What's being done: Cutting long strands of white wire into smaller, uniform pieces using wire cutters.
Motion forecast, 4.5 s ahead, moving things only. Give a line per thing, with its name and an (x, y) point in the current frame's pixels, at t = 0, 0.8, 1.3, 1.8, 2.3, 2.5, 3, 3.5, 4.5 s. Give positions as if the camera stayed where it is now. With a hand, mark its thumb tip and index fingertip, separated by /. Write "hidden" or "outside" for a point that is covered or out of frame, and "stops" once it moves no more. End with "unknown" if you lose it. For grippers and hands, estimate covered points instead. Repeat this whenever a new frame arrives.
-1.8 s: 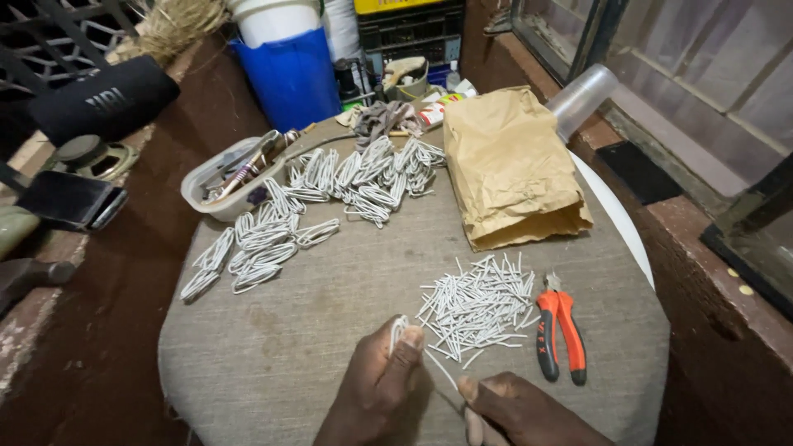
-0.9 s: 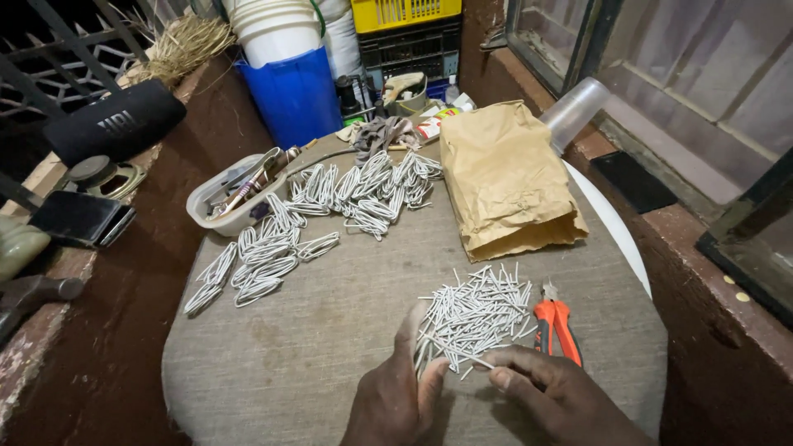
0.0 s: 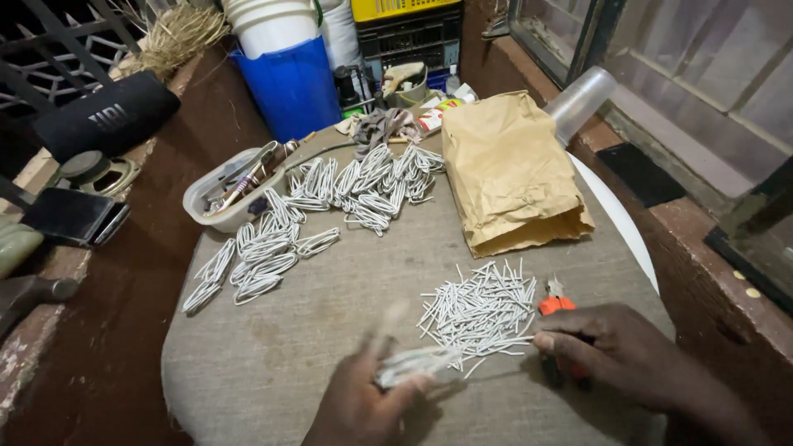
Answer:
coiled white wire strand: (418, 363) (397, 347) (401, 332) (385, 334) (405, 360) (402, 346) (409, 370) (407, 392) (384, 339)
left hand: (426, 378)/(407, 301) (393, 340)/(405, 306) (406, 334)/(409, 316) (410, 333)/(379, 295) (421, 373)/(407, 311) (412, 352)/(393, 295) (431, 380)/(432, 327) (427, 413)/(446, 379) (377, 363)/(378, 333)
right hand: (538, 341)/(558, 359) (517, 364)/(509, 370) (536, 364)/(531, 359) (537, 376)/(532, 372) (591, 353)/(576, 348) (573, 350)/(563, 349) (590, 332)/(602, 356) (584, 295)/(577, 297) (511, 342)/(505, 353)

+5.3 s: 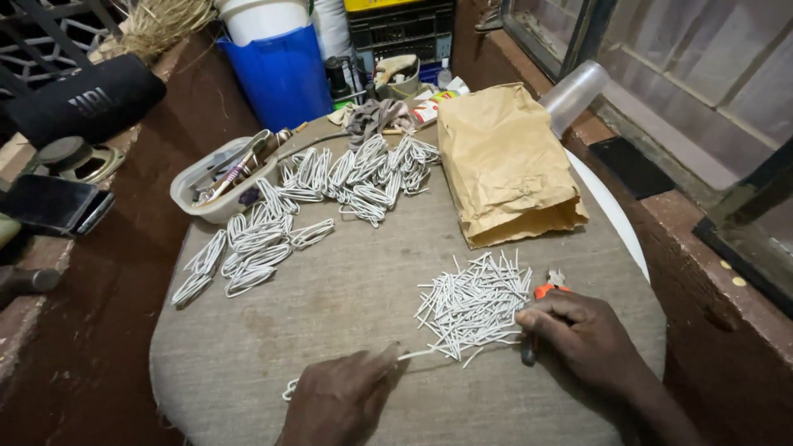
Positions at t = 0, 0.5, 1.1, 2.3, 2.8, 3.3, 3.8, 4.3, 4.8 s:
coiled white wire strand: (404, 356) (394, 346) (331, 327) (306, 340) (309, 343) (316, 345) (317, 334) (303, 330) (312, 310)
orange and black wire cutters: (551, 295) (551, 295) (560, 302) (556, 319) (550, 323) (535, 316) (535, 308) (520, 306) (535, 300)
left hand: (400, 371)/(400, 353) (392, 376)/(389, 348) (478, 297)/(469, 304) (477, 300)/(471, 318) (488, 295)/(486, 299) (489, 303)/(492, 300) (490, 303)/(491, 303) (484, 300)/(482, 298) (467, 301)/(469, 290)
right hand: (519, 317)/(523, 348) (512, 316)/(514, 341) (533, 322)/(582, 300) (563, 340)/(570, 352) (551, 355)/(539, 334) (530, 358)/(531, 324) (522, 351)/(519, 318) (500, 345)/(500, 339) (513, 332)/(512, 332)

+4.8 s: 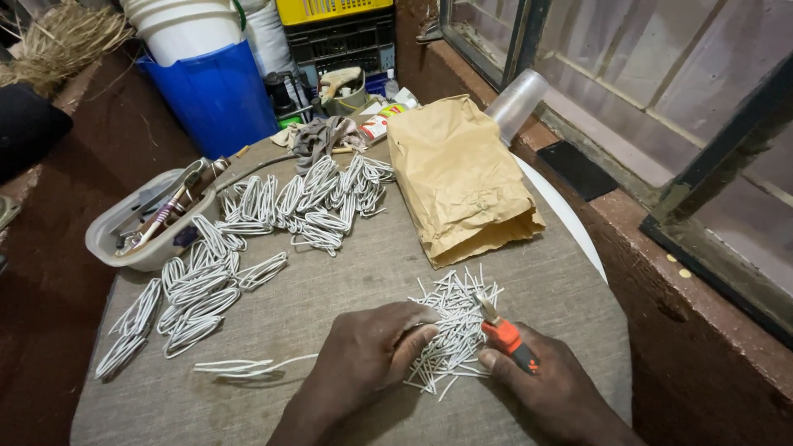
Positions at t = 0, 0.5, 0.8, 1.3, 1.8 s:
coiled white wire strand: (263, 368) (271, 378) (262, 397) (261, 414) (258, 416)
orange and black wire cutters: (504, 336) (496, 340) (492, 347) (480, 338) (476, 336)
left hand: (434, 332)/(435, 319) (426, 320)/(428, 307) (424, 315)/(426, 307) (435, 322)/(436, 304) (434, 320)/(435, 302)
right hand: (484, 355)/(483, 352) (478, 368)/(475, 364) (488, 380)/(470, 347) (465, 365)/(456, 320) (458, 358)/(452, 338)

